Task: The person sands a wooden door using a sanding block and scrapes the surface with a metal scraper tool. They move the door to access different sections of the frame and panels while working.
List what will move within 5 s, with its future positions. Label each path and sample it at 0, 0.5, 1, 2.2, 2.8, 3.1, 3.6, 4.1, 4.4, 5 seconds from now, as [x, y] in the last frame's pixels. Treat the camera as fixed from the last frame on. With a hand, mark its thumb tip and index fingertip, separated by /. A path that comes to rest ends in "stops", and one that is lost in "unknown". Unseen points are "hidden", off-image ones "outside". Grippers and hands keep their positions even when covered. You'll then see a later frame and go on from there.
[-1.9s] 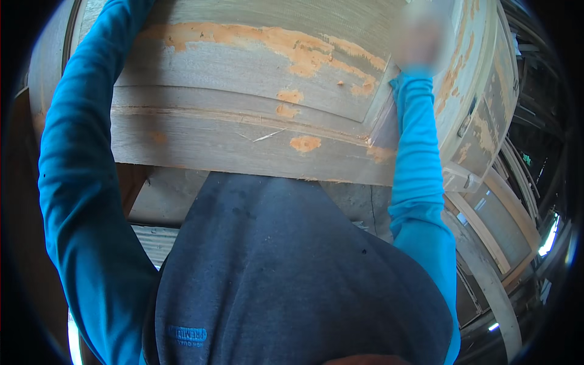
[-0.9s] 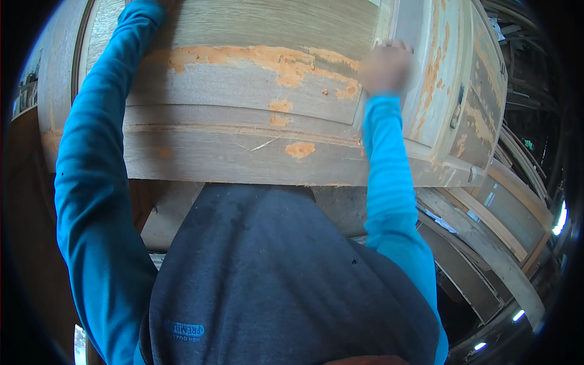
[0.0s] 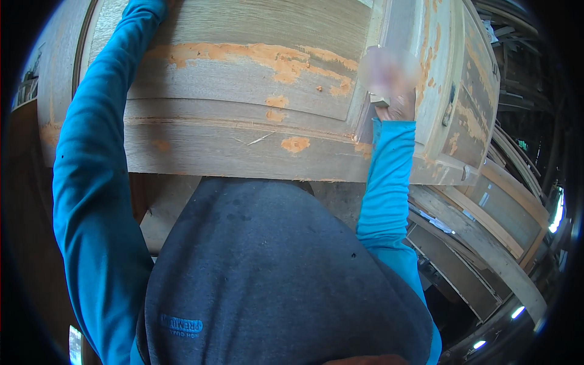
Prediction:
wooden sanding block wrapped in sandpaper: [380, 91] [352, 123] [309, 158] [291, 191] [292, 197] [293, 192] [366, 95] hidden hidden hidden
left hand: outside [326, 154]/[350, 73] [305, 198]/[318, 125] [273, 205]/[289, 211] [290, 200]/[298, 158] [290, 199]/[298, 154] [149, 9]/outside [115, 4]/[111, 1] [105, 15]/[101, 11] [108, 13]/[105, 10]
right hand: [391, 56]/[383, 54] [370, 105]/[360, 96] [334, 136]/[322, 126] [315, 185]/[300, 169] [305, 198]/[307, 165] [305, 184]/[306, 159] [370, 100]/[377, 95] [377, 33]/[380, 31] [366, 60]/[369, 56] [371, 60]/[374, 57]

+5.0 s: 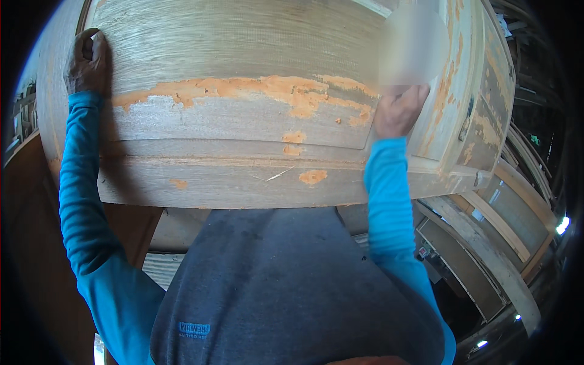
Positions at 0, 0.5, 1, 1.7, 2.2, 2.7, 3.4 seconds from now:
wooden sanding block wrapped in sandpaper: hidden hidden hidden [386, 80] [383, 89] [378, 89] hidden
right hand: [393, 81]/[397, 78] [399, 51]/[400, 48] [421, 0]/[423, 1] [388, 76]/[392, 70] [384, 86]/[388, 78] [378, 92]/[382, 89] [424, 73]/[427, 68]

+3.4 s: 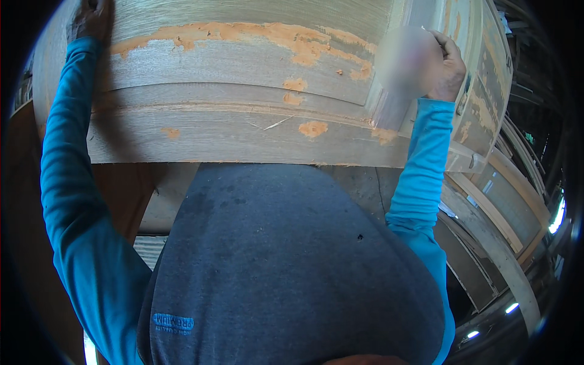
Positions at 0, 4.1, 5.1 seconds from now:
right hand: [421, 35]/[424, 32] [386, 32]/[391, 35] [381, 76]/[386, 73]

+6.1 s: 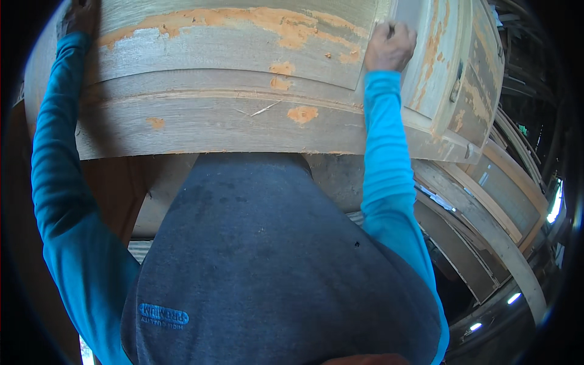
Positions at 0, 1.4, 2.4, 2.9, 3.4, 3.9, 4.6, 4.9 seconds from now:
wooden sanding block wrapped in sandpaper: [388, 29] hidden hidden hidden hidden [390, 20] outside outside
right hand: [380, 30]/[383, 29] outside outside outside outside [381, 24]/[384, 24] [367, 37]/[370, 37] outside

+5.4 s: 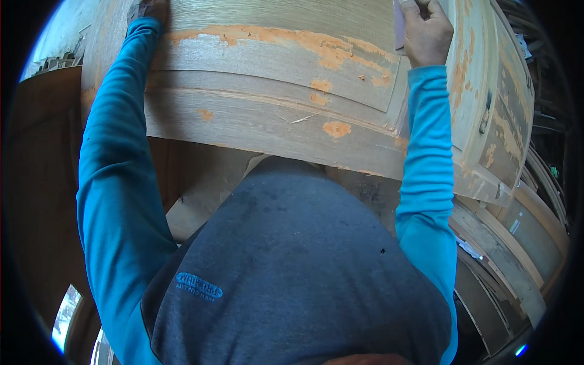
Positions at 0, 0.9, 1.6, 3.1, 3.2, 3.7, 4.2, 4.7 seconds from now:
wooden sanding block wrapped in sandpaper: [401, 26] [367, 152] [285, 150] [251, 138] [221, 125] [197, 110] [201, 117] [213, 124]
metal scraper with wooden handle: [485, 114] [482, 104] [386, 115] [246, 63] [225, 60] [208, 56] [177, 58] [216, 65]
left hand: outside [353, 158]/[367, 133] [288, 161]/[274, 152] [259, 150]/[236, 137] [233, 137]/[208, 126] [209, 119]/[187, 112] [207, 130]/[191, 118] [216, 136]/[200, 119]
right hand: [406, 3]/[409, 7] [479, 116]/[487, 114] [386, 129]/[388, 115] [264, 84]/[259, 69] [238, 77]/[233, 63] [210, 75]/[204, 62] [185, 72]/[185, 62] [223, 78]/[209, 65]

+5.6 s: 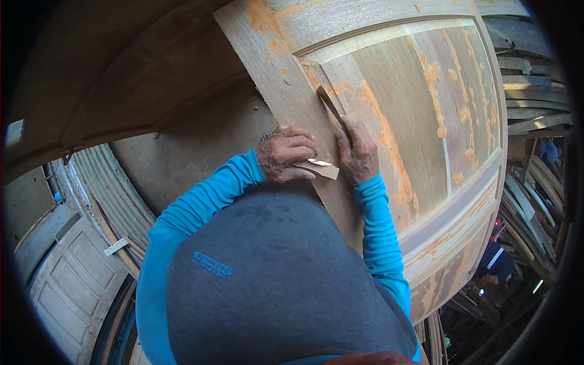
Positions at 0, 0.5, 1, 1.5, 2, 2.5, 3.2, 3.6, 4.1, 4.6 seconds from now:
wooden sanding block wrapped in sandpaper: [318, 168] [321, 168] [320, 169] [322, 162] [359, 244] [392, 254] [383, 227] [375, 226] stops
metal scraper with wooden handle: [335, 113] [338, 76] [367, 80] [434, 144] stops
left hand: [309, 179]/[316, 157] [311, 179]/[317, 158] [313, 179]/[315, 159] [316, 173]/[320, 154] [352, 251]/[368, 234] [357, 225]/[370, 216] [352, 212]/[371, 205] [345, 207]/[363, 202] [350, 209]/[359, 206] [348, 207]/[356, 205]
right hand: [342, 132]/[344, 118] [344, 95]/[347, 86] [374, 101]/[378, 91] [388, 165]/[406, 150] [360, 258]/[364, 242] [388, 258]/[395, 252] [376, 233]/[391, 231] [367, 232]/[384, 228] stops

